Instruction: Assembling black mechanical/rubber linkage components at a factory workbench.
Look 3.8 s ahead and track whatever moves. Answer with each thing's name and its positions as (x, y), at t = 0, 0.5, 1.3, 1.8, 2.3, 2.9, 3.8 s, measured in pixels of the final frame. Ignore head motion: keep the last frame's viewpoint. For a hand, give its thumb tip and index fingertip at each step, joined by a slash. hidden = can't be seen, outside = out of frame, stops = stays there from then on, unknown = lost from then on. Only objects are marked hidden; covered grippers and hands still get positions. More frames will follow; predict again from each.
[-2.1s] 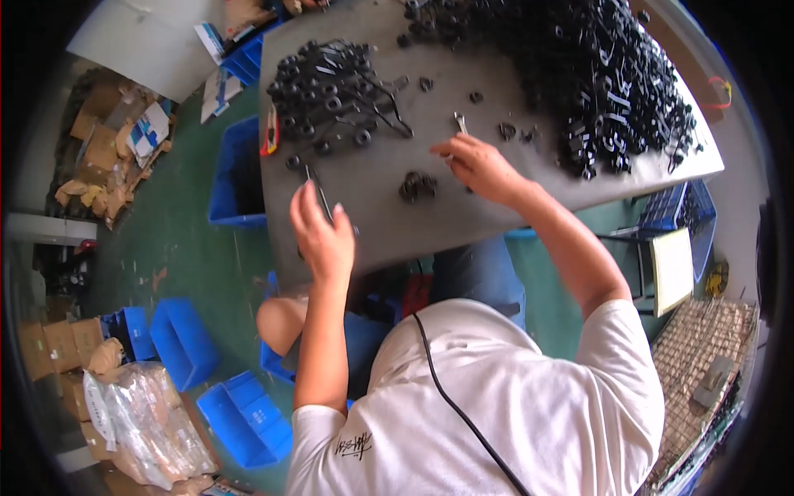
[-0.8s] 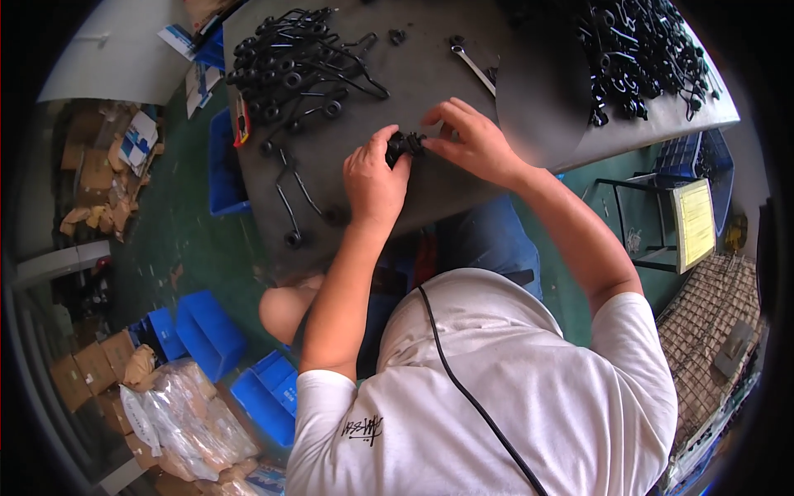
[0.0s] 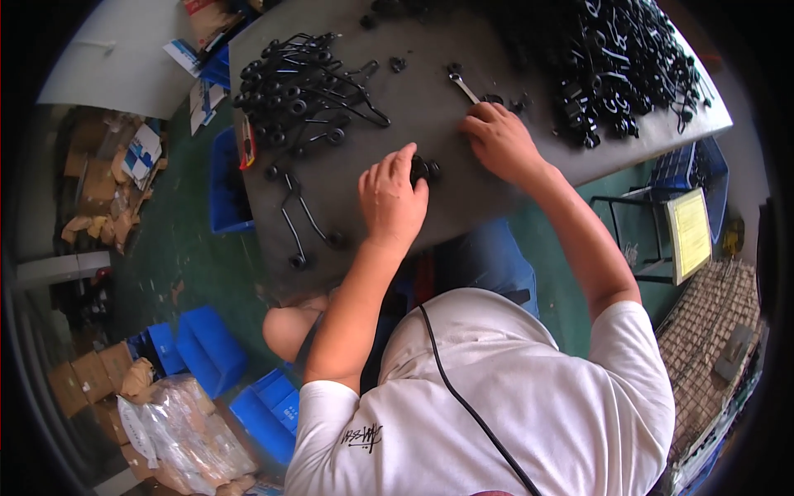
black bent wire frame with two ring ends: (303, 221) (303, 221) (303, 221) (343, 205) (396, 191) (396, 189) (400, 179)
black bolt clamp assembly: (422, 170) (412, 175) (416, 173) (434, 167) (398, 181) (389, 179) (383, 172)
left hand: (417, 178)/(410, 148) (411, 190)/(393, 154) (272, 295)/(231, 279) (340, 229)/(323, 212) (394, 218)/(358, 188) (372, 191)/(371, 184) (382, 195)/(367, 185)
right hand: (472, 142)/(462, 129) (458, 162)/(451, 140) (433, 176)/(417, 153) (449, 166)/(433, 146) (417, 177)/(398, 156) (404, 176)/(384, 158) (403, 167)/(385, 149)

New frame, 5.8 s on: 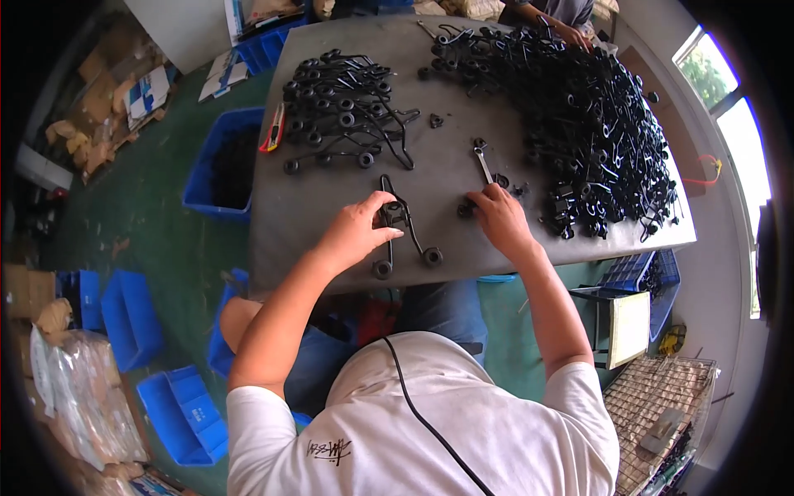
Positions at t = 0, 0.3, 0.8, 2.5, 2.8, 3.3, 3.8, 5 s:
small black clamp washer: (466, 208) (470, 205) (468, 204) (411, 212) hidden hidden hidden hidden
small black nut: hidden hidden hidden (474, 198) (474, 198) (474, 198) (460, 208) hidden
left hand: (398, 233)/(390, 203) (398, 233)/(389, 201) (399, 232)/(388, 200) (396, 234)/(389, 201) (397, 231)/(392, 198) (388, 222)/(384, 188) (377, 221)/(362, 218) (389, 228)/(386, 231)
right hand: (481, 210)/(472, 194) (469, 202)/(480, 195) (465, 206)/(482, 194) (412, 213)/(417, 206) (403, 213)/(409, 202) (416, 216)/(419, 205) (462, 211)/(459, 206) (415, 230)/(417, 210)

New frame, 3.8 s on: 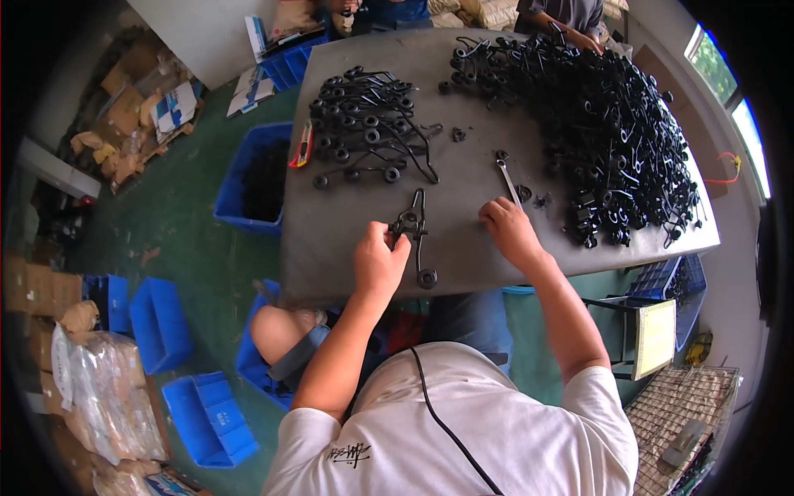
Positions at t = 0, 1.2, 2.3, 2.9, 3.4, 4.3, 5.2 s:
black bent wire frame with two ring ends: (414, 238) (438, 245) (439, 247) (439, 248) (440, 251) (432, 245) (430, 243)
black bolt clamp assembly: (407, 226) (427, 233) (430, 232) (432, 233) (433, 236) (423, 236) (426, 234)
silver combination wrench: (511, 188) (511, 188) (511, 188) (511, 188) (511, 188) (511, 188) (492, 265)
small black nut: (485, 219) hidden hidden hidden hidden (441, 243) (444, 237)
left hand: (405, 234)/(390, 231) (417, 241)/(413, 243) (423, 241)/(415, 244) (425, 242)/(417, 246) (425, 244)/(418, 246) (417, 248)/(404, 241) (420, 255)/(403, 234)
right hand: (488, 223)/(485, 218) (441, 241)/(443, 222) (451, 244)/(449, 232) (451, 247)/(448, 237) (453, 234)/(460, 242) (466, 219)/(473, 228) (476, 256)/(478, 246)

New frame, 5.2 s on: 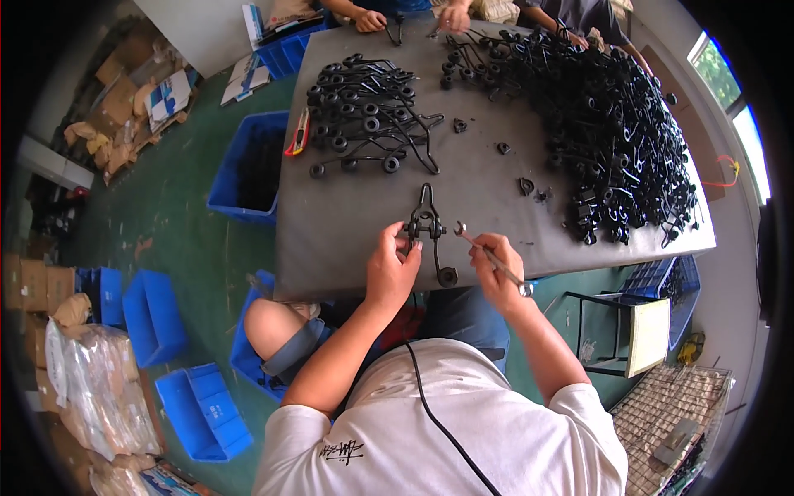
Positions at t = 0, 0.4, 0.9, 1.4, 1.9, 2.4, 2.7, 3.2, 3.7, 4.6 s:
black bent wire frame with two ring ends: (428, 236) (427, 233) (432, 233) (436, 229) (220, 365) hidden hidden hidden hidden hidden
black bolt clamp assembly: (424, 226) (425, 224) (429, 224) (430, 219) (212, 364) hidden hidden hidden hidden hidden
silver combination wrench: (494, 259) (480, 248) (486, 255) (466, 171) (499, 167) (488, 183) (495, 188) (509, 196) stops
black bent wire frame with two ring ends: (411, 135) (411, 135) (411, 135) (411, 135) (411, 135) (411, 135) (411, 135) (418, 183) (411, 223) (359, 220)
black bolt clamp assembly: hidden hidden hidden hidden hidden hidden hidden hidden (579, 201) (540, 166)
left hand: (418, 247)/(401, 225) (416, 247)/(402, 223) (420, 248)/(404, 223) (418, 243)/(402, 217) (228, 369)/(213, 375) (283, 364)/(273, 361) (242, 290)/(233, 280) (370, 278)/(359, 248) (416, 259)/(402, 225) (369, 238)/(348, 217)
right hand: (475, 250)/(477, 240) (453, 236)/(454, 231) (468, 234)/(470, 231) (472, 170)/(467, 184) (517, 168)/(527, 164) (505, 188)/(512, 184) (455, 168)/(467, 146) (442, 189)/(439, 159) (566, 211)/(578, 197) (542, 162)/(541, 153)

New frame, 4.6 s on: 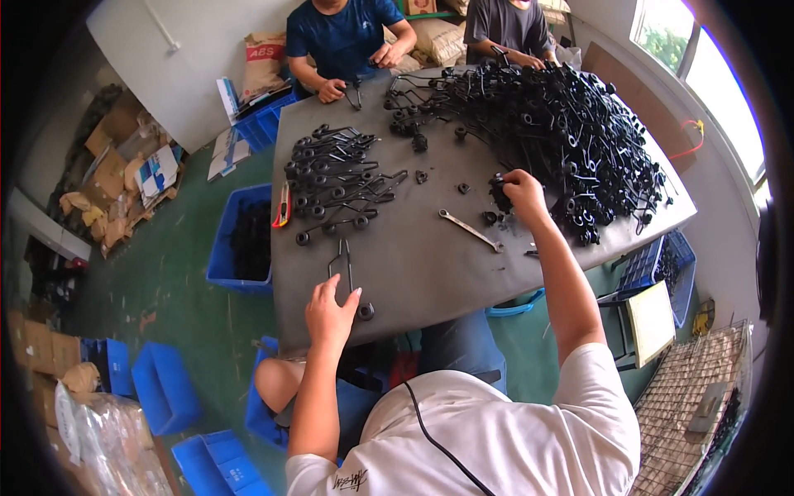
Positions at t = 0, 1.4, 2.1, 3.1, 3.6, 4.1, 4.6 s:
black bolt clamp assembly: (501, 192) (418, 258) (416, 244) (416, 255) stops
left hand: (356, 290)/(335, 275) (417, 277)/(410, 239) (426, 253)/(414, 241) (411, 263)/(405, 241) stops
right hand: (502, 188)/(500, 180) (495, 223)/(496, 206) (426, 250)/(423, 239) (430, 257)/(435, 254) (435, 256)/(434, 247) (435, 255)/(436, 247) (438, 265)/(431, 243)

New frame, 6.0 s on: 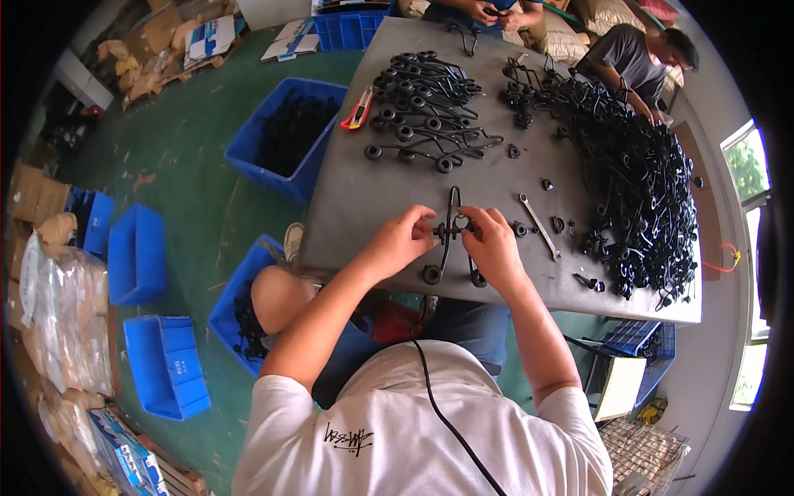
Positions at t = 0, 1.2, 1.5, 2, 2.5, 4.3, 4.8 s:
small black clamp washer: (519, 229) (519, 229) (518, 231) (518, 225) (525, 224) (473, 231) (467, 228)
left hand: (435, 244)/(433, 216) (451, 241)/(445, 217) (454, 246)/(460, 214) (452, 244)/(458, 214) (449, 243)/(459, 213) (449, 247)/(459, 217) (449, 243)/(456, 211)
right hand: (467, 235)/(462, 210) (466, 235)/(468, 210) (512, 237)/(517, 218) (516, 231)/(517, 220) (521, 225)/(527, 221) (473, 223)/(475, 221) (464, 223)/(468, 222)

